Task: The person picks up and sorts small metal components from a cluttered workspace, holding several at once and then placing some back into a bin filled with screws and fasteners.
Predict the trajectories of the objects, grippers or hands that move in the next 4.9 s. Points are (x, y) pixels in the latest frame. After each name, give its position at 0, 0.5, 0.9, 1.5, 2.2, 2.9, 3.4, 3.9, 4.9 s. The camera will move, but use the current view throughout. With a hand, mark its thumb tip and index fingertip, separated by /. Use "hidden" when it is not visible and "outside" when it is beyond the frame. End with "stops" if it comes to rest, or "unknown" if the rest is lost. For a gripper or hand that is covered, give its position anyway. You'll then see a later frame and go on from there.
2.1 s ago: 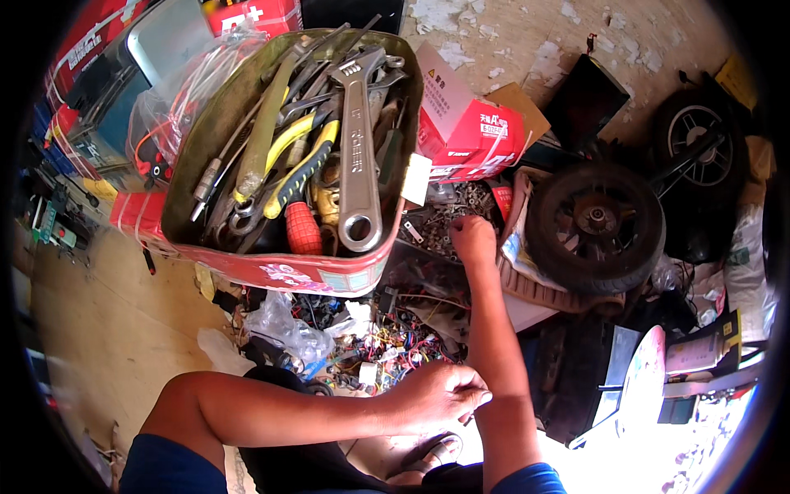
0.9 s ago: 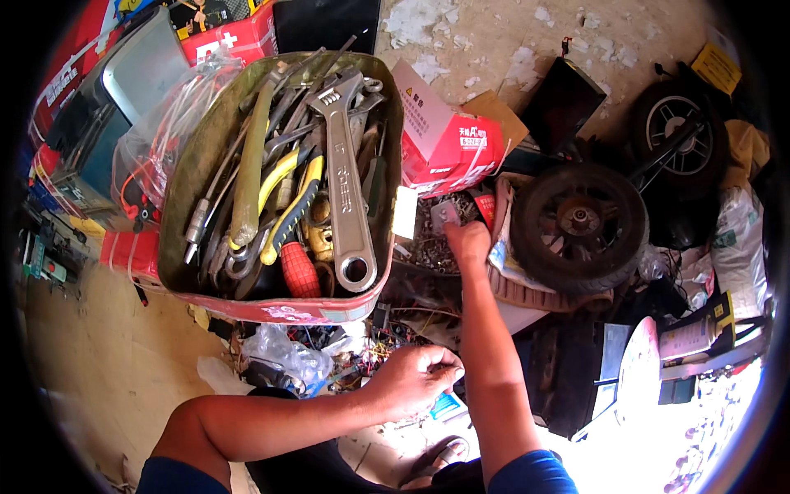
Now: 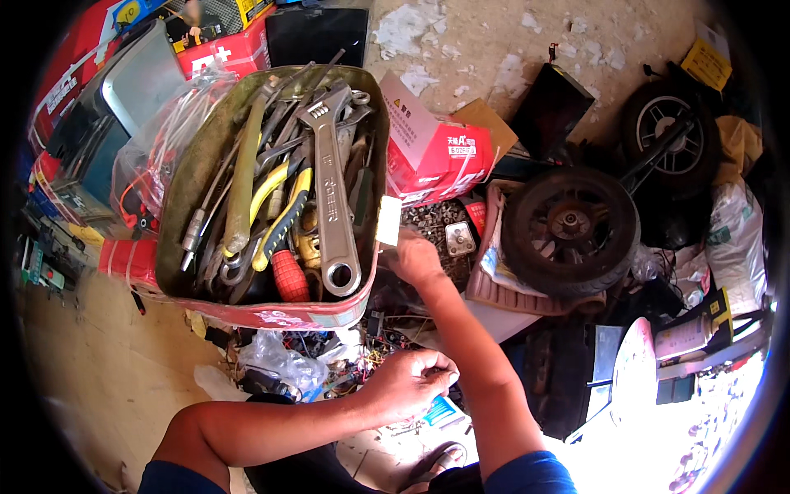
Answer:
small white plastic parts case: (459, 238) (452, 231) (446, 225) (459, 222) stops
left hand: (455, 379)/(455, 380) (447, 385)/(448, 386) (454, 388)/(457, 388) (474, 378)/(471, 379) (475, 379)/(469, 389) (464, 388)/(471, 388) (448, 334)/(455, 332) (472, 391)/(474, 393) (455, 344)/(460, 346)
right hand: (397, 260)/(392, 239) (462, 230)/(459, 229) (446, 234)/(448, 231) (389, 256)/(393, 242) (436, 233)/(434, 225) (442, 219)/(443, 216) (434, 380)/(421, 349) (436, 304)/(436, 299) (444, 265)/(447, 260)

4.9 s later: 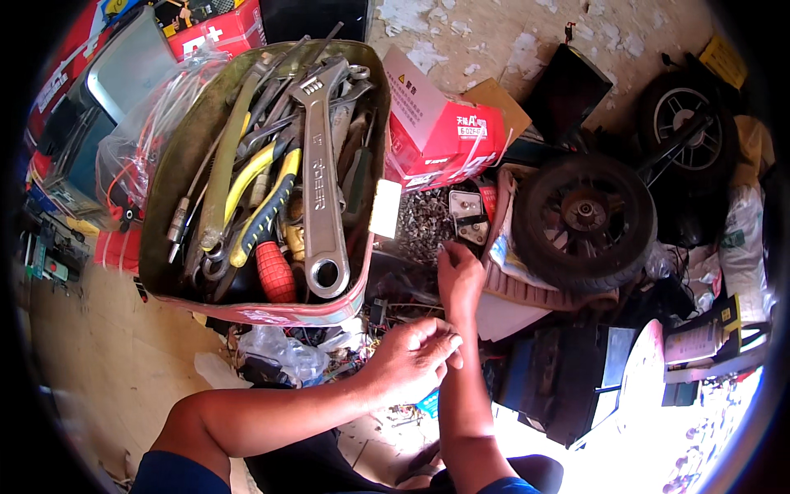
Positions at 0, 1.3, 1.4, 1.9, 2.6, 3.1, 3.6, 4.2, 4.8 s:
small metal nut: hidden (464, 276) (468, 286) (470, 311) (459, 311) (444, 308) (432, 311) hidden hidden
left hand: (457, 341)/(462, 344) (420, 325)/(433, 312) (414, 328)/(430, 309) (431, 333)/(440, 308) (426, 325)/(428, 303) (429, 326)/(433, 311) (423, 317)/(424, 299) (409, 310)/(419, 300) (416, 338)/(418, 316)
right hand: (448, 253)/(452, 247) (471, 289)/(472, 275) (473, 300)/(476, 284) (474, 319)/(475, 307) (463, 325)/(463, 304) (448, 322)/(447, 301) (437, 321)/(436, 300) (414, 328)/(416, 313) (421, 332)/(412, 328)

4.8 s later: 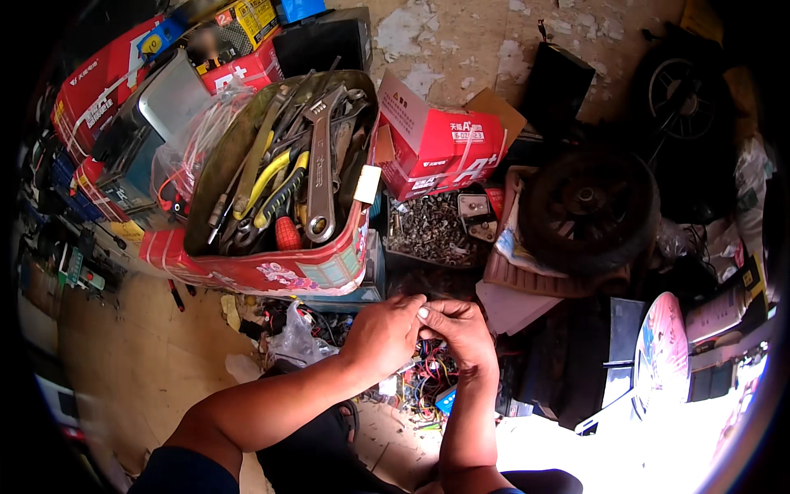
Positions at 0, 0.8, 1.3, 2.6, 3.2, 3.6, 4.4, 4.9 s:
small metal bolt: hidden (457, 346) hidden hidden hidden hidden (445, 323) (447, 324)
small clear plastic bag: (412, 355) (428, 381) hidden (430, 391) (408, 381) (409, 389) (409, 372) (408, 374)
left hand: (419, 316)/(421, 297) (461, 349)/(465, 354) (457, 353)/(464, 355) (463, 360)/(469, 365) (460, 325)/(454, 361) (464, 354)/(468, 363) (445, 326)/(450, 328) (443, 327)/(449, 329)
right hand: (424, 311)/(418, 310) (471, 232)/(481, 224) (417, 226)/(422, 218) (443, 214)/(442, 208) (431, 216)/(434, 217) (437, 219)/(438, 221) (437, 223)/(435, 228) (440, 235)/(442, 235)

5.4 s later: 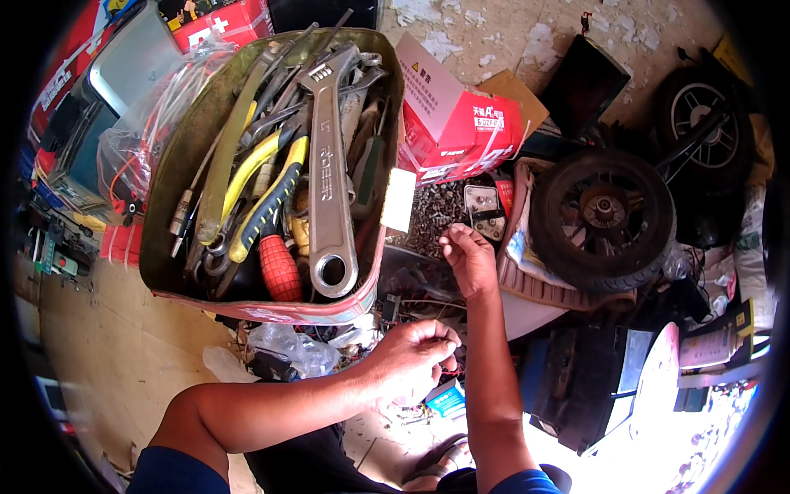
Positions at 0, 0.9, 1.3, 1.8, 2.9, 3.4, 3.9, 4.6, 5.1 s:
left hand: (453, 348)/(456, 348) (457, 350)/(461, 350) (450, 349)/(455, 347) (456, 349)/(458, 347) (459, 352)/(462, 351) (464, 356)/(467, 357) (461, 377)/(468, 377) (461, 383)/(466, 384) (462, 378)/(470, 379)
right hand: (457, 231)/(452, 228) (394, 239)/(401, 219) (427, 219)/(438, 209) (402, 239)/(406, 225) (437, 225)/(439, 222) (469, 211)/(472, 206) (449, 310)/(447, 294) (427, 227)/(427, 228) (438, 213)/(440, 209)

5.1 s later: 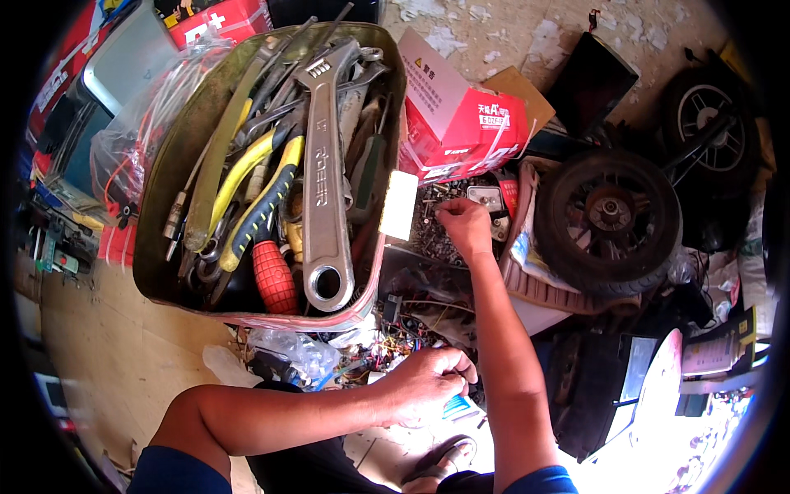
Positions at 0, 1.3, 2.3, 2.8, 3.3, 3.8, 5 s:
left hand: (463, 383)/(471, 384) (467, 392)/(469, 399) (467, 401)/(473, 401) (469, 398)/(473, 398) (466, 391)/(470, 391) (461, 383)/(468, 380) (439, 373)/(449, 372)
right hand: (441, 212)/(443, 209) (440, 300)/(438, 293) (467, 258)/(474, 249) (441, 241)/(447, 237) (428, 201)/(431, 202) (421, 198)/(420, 203) (415, 203)/(421, 205)

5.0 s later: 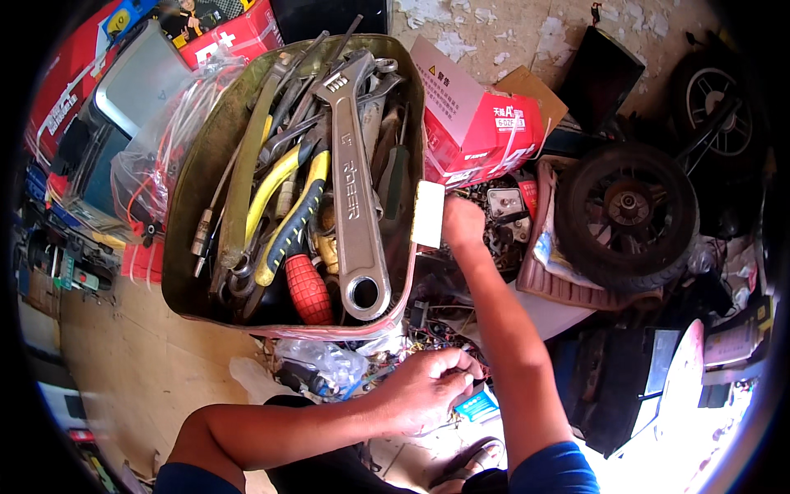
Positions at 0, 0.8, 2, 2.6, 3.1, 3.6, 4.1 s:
small metal bolt: hidden (455, 308) (470, 340) (476, 342) (483, 344) (463, 328) (479, 324)
small clear plastic bag: hidden (436, 376) (441, 392) (446, 396) (457, 399) (442, 388) (459, 377)
left hand: (472, 376)/(481, 374) (454, 316)/(453, 307) (471, 343)/(471, 339) (475, 346)/(476, 345) (486, 345)/(487, 346) (464, 332)/(470, 339) (469, 318)/(482, 329)
right hand: (441, 209)/(447, 210) (464, 310)/(456, 309) (475, 249)/(471, 246) (443, 197)/(442, 191) (445, 205)/(447, 204) (460, 246)/(461, 245) (496, 328)/(498, 320)

